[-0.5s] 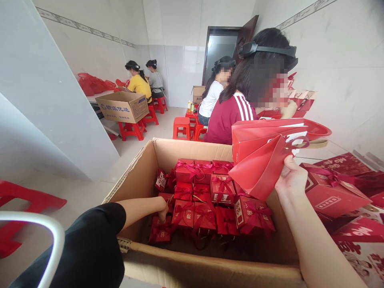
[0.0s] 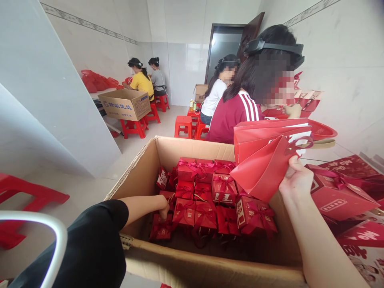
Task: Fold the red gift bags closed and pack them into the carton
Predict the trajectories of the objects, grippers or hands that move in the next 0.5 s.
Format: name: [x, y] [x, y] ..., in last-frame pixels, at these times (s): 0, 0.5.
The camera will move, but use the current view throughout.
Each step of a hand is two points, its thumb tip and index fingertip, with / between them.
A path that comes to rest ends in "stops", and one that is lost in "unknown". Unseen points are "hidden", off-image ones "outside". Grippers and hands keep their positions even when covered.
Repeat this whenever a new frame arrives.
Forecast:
left hand: [180, 211]/[176, 211] [181, 227]/[176, 223]

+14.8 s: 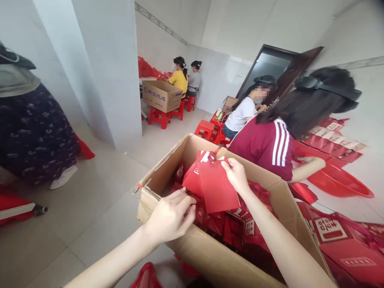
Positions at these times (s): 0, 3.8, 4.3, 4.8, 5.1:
left hand: [194, 209]/[196, 212] outside unknown

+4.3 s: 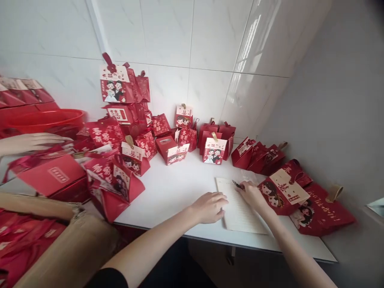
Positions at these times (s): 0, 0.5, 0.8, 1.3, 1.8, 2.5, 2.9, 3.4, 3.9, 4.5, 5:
black and clear pen: [239, 186] [244, 173] [244, 167] [243, 175] [243, 177] [249, 175] [252, 209] stops
lined notepad: [241, 206] [234, 209] [234, 207] [233, 215] [233, 218] [235, 221] [229, 212] [229, 209] stops
red cartoon-couple gift bag with cream flap and red ribbon: [284, 190] [284, 190] [284, 190] [284, 190] [284, 190] [284, 190] [284, 190] [284, 190] [284, 190] [257, 173] [177, 211]
left hand: [223, 210]/[226, 204] [236, 208]/[239, 206] [238, 208]/[242, 208] [234, 213]/[237, 205] [234, 213]/[238, 205] [235, 211]/[237, 204] [224, 186]/[223, 192] [210, 177]/[207, 183] [207, 182]/[207, 189] [191, 191]/[193, 187] [168, 201]/[163, 185]
right hand: [239, 185]/[241, 187] [239, 175]/[237, 173] [232, 173]/[230, 175] [230, 177]/[236, 184] [230, 179]/[235, 185] [235, 173]/[239, 179] [238, 175]/[233, 171] [229, 183]/[229, 186] [256, 189]/[260, 190] [280, 181]/[280, 178] [189, 194]/[191, 195]

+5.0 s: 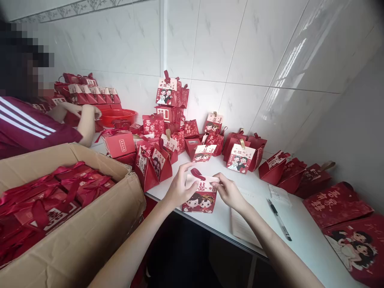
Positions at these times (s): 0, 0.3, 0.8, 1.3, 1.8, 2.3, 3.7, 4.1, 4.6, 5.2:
left hand: [195, 181]/[193, 166] [196, 172]/[186, 168] [195, 172]/[191, 171] [194, 178]/[203, 168] [195, 178]/[204, 167] [194, 178]/[204, 168] [195, 177]/[198, 172] [196, 177]/[200, 174] [196, 178]/[200, 175] [191, 197]/[186, 179]
right hand: [213, 181]/[214, 184] [204, 178]/[202, 178] [202, 176]/[199, 177] [203, 177]/[200, 179] [202, 177]/[199, 179] [202, 176]/[200, 181] [202, 177]/[198, 179] [202, 177]/[198, 179] [202, 177]/[199, 180] [203, 179]/[201, 173]

